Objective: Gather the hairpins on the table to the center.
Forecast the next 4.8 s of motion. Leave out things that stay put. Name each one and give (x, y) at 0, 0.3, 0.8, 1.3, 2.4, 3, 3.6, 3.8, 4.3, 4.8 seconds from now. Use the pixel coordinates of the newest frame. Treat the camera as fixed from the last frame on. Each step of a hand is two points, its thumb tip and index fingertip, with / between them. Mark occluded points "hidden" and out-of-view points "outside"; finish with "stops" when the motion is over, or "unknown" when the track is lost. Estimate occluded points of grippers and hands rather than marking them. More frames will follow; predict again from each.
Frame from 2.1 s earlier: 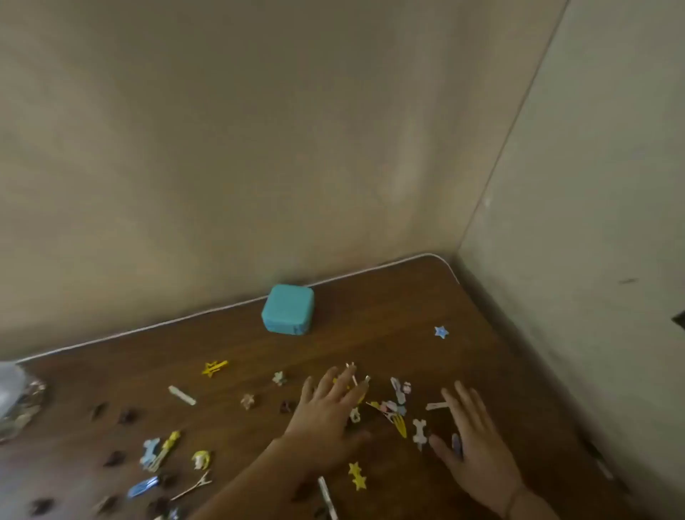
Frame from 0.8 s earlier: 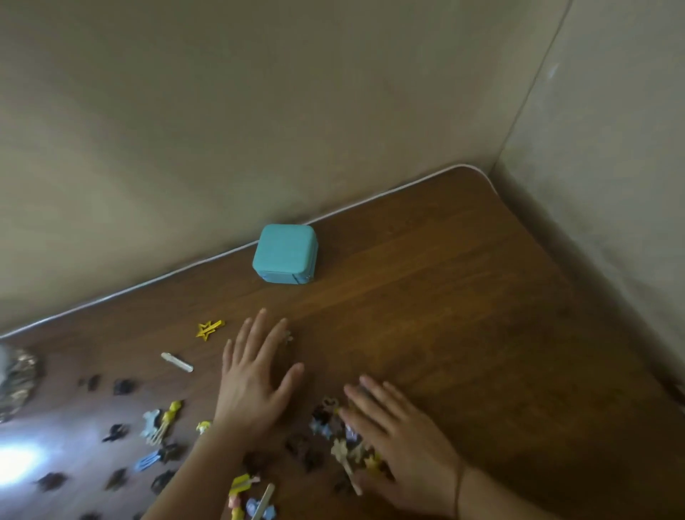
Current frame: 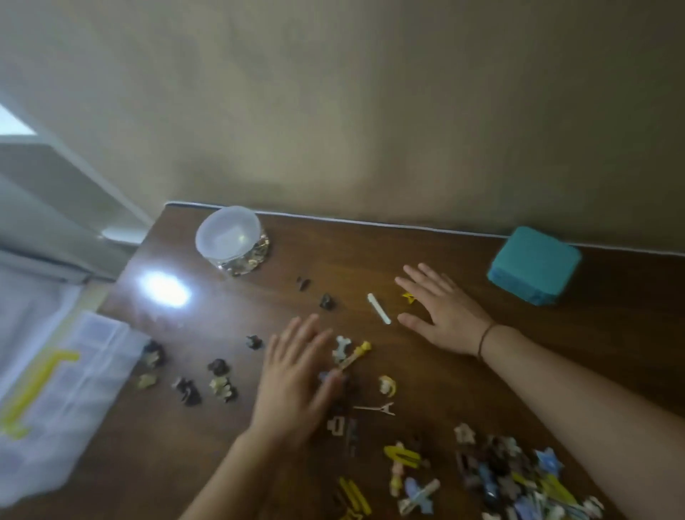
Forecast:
pile of assorted hair clips: (449, 466) (390, 435) (376, 417) (338, 423) (414, 459) (381, 448) (387, 463) (391, 474) outside outside
cream forked clip: (375, 409) (375, 409) (385, 399) (388, 401) (388, 401) (388, 401) hidden hidden hidden hidden
left hand: (338, 365)/(332, 326) (270, 335)/(259, 299) (376, 430)/(377, 370) (169, 369)/(158, 339) (203, 498)/(209, 439) (356, 482)/(337, 405) (365, 443)/(368, 371) (376, 469)/(381, 394) outside/(377, 443) (381, 461)/(386, 396)
right hand: (397, 316)/(396, 276) (360, 366)/(342, 324) (347, 353)/(337, 327) (270, 316)/(275, 284) (557, 506)/(565, 450) (411, 495)/(432, 433) (379, 452)/(388, 387) (375, 475)/(379, 408) outside/(372, 459) (377, 477)/(381, 403)

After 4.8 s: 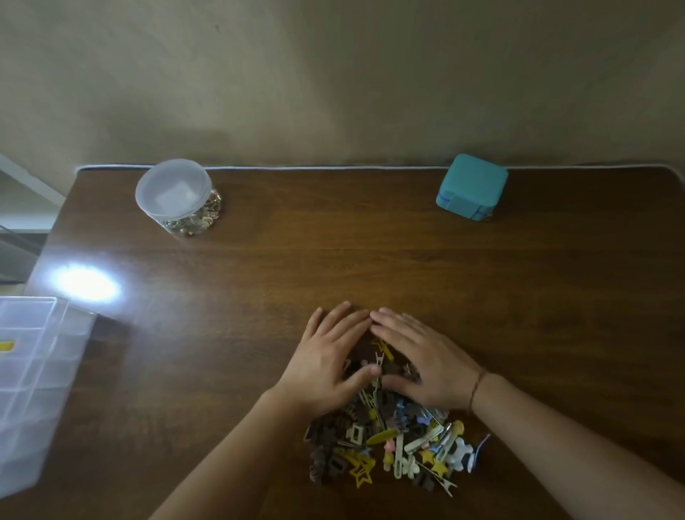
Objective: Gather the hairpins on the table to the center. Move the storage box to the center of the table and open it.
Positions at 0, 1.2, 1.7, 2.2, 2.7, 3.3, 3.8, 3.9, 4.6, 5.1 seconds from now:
clear storage box with yellow handle: (32, 384) (32, 384) (38, 385) (155, 311) (337, 276) (403, 291) (391, 259) (384, 251) (388, 294) (390, 294)
left hand: (379, 360)/(371, 313) (150, 372)/(130, 339) outside (118, 388)/(116, 368) (278, 319)/(237, 249) (350, 330)/(327, 268) (359, 363)/(340, 291) (355, 382)/(362, 325) (334, 327)/(303, 257) (338, 325)/(312, 268)
right hand: (376, 376)/(368, 319) (179, 355)/(184, 311) outside/(23, 296) (118, 364)/(106, 292) (360, 301)/(330, 258) (448, 302)/(444, 304) (396, 251)/(419, 238) (345, 264)/(385, 234) (389, 326)/(391, 316) (347, 317)/(341, 332)

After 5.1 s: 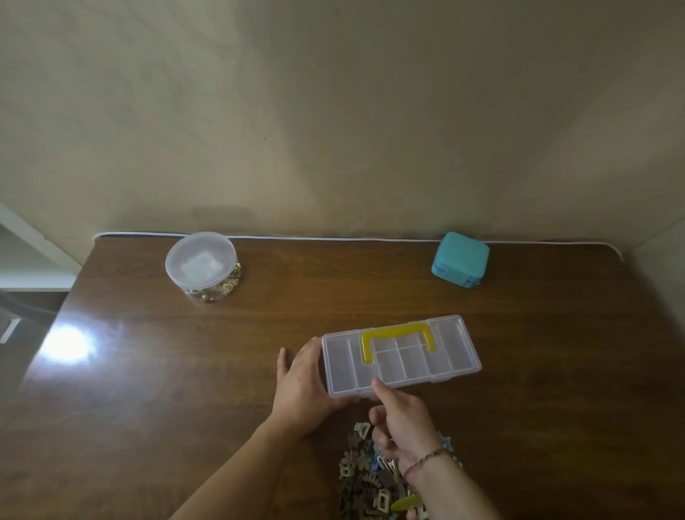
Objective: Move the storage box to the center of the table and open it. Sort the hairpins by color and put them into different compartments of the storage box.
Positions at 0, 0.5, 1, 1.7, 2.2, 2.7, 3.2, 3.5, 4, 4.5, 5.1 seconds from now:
clear storage box with yellow handle: (400, 356) (400, 357) (402, 357) (382, 362) (355, 377) (364, 437) (357, 460) (340, 449) (347, 454) (352, 460) (347, 451)
pale blue bone-shaped clip: hidden hidden hidden hidden hidden (382, 443) (388, 464) (323, 440) hidden hidden hidden
blue snap clip: hidden hidden hidden hidden hidden (374, 464) (374, 464) (374, 464) (374, 464) (377, 467) (300, 436)
left hand: (363, 389)/(333, 334) (360, 391)/(333, 333) (358, 394)/(333, 333) (346, 407)/(305, 334) (325, 424)/(289, 356) (336, 458)/(302, 388) (329, 468)/(298, 393) (327, 459)/(297, 389) (325, 456)/(296, 384) (325, 463)/(298, 391) (325, 457)/(297, 387)
right hand: (372, 381)/(366, 395) (387, 375)/(378, 395) (447, 366)/(434, 389) (383, 421)/(371, 407) (373, 449)/(352, 426) (393, 451)/(378, 442) (384, 464)/(386, 457) (326, 452)/(330, 448) (373, 463)/(363, 469) (367, 466)/(355, 446) (299, 427)/(295, 420)

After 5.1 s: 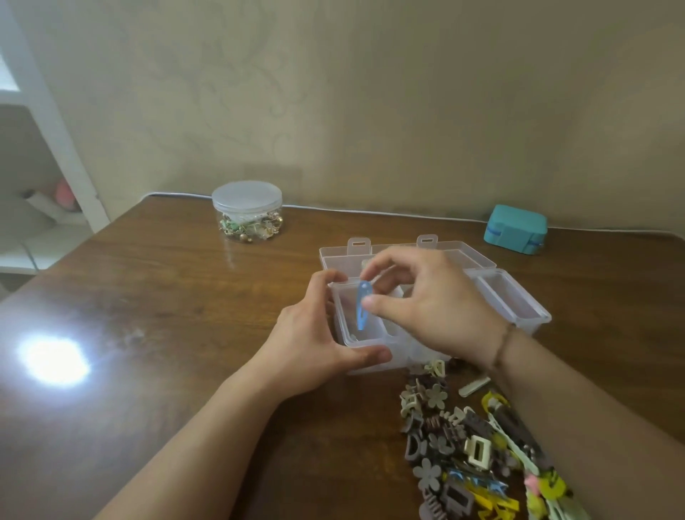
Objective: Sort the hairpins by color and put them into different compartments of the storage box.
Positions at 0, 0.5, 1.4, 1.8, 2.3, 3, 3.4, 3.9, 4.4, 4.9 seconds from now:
cream forked clip: hidden hidden hidden (493, 403) (352, 323) (352, 323) (352, 323) (352, 323) hidden hidden
cream clip with yellow beads: hidden hidden hidden (490, 435) (490, 435) (490, 435) (490, 435) (443, 362) (352, 320) (350, 328)
right hand: (361, 297)/(358, 279) (447, 340)/(422, 350) (472, 435)/(454, 401) (482, 407)/(477, 391) (363, 290)/(361, 276) (462, 411)/(428, 398) (453, 430)/(427, 410) (446, 325)/(448, 337) (343, 288)/(348, 299) (425, 336)/(417, 337)

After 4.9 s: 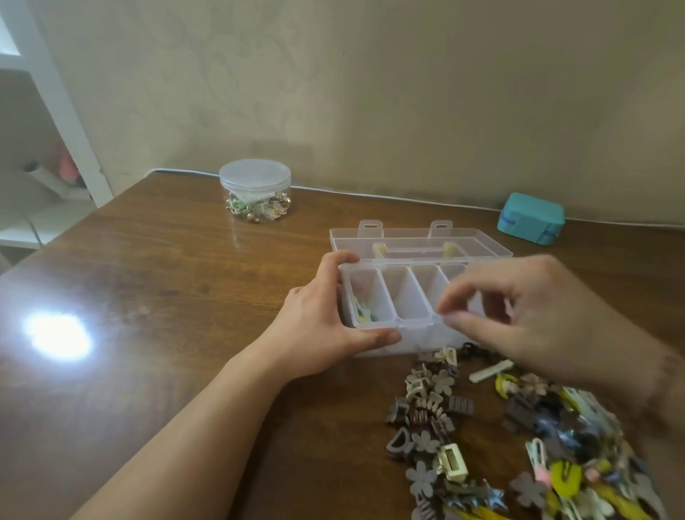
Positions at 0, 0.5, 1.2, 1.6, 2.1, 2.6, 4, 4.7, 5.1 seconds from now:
clear storage box with yellow handle: (439, 294) (454, 297) (454, 297) (447, 291) (450, 295) (453, 302) (449, 303) (450, 301) (447, 297)
white bar clip: (490, 371) (494, 369) (453, 320) (424, 287) (375, 310) (375, 310) (375, 310) (375, 310) hidden
yellow star clip: outside outside outside outside outside outside outside (485, 415) (363, 300)
right hand: (443, 322)/(434, 323) (514, 354)/(472, 352) (498, 359)/(484, 369) (416, 284)/(417, 269) (472, 296)/(472, 289) (472, 482)/(439, 438) outside/(496, 499) (503, 423)/(485, 402) (376, 259)/(371, 263)

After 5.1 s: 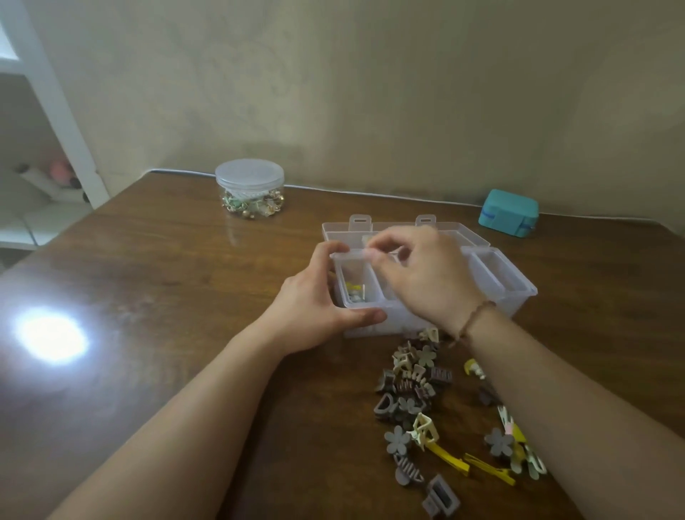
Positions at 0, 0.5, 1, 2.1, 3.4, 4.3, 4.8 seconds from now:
clear storage box with yellow handle: (428, 279) (430, 285) (429, 280) (432, 282) (458, 295) (457, 293) (462, 298)
yellow bar clip: (489, 469) (480, 467) (376, 259) hidden hidden hidden hidden
yellow bar clip: (448, 458) (448, 458) (448, 458) (474, 411) hidden hidden hidden
white oblong clip: hidden hidden hidden hidden (558, 366) (421, 332) (421, 332)
left hand: (386, 317)/(353, 249) (387, 315)/(353, 247) (386, 317)/(353, 247) (385, 318)/(355, 246) (406, 333)/(381, 254) (407, 337)/(379, 254) (409, 341)/(385, 256)
right hand: (364, 246)/(360, 250) (482, 479)/(472, 452) (378, 256)/(372, 257) (485, 416)/(481, 403) (568, 377)/(572, 375) (525, 281)/(522, 280) (567, 380)/(577, 384)

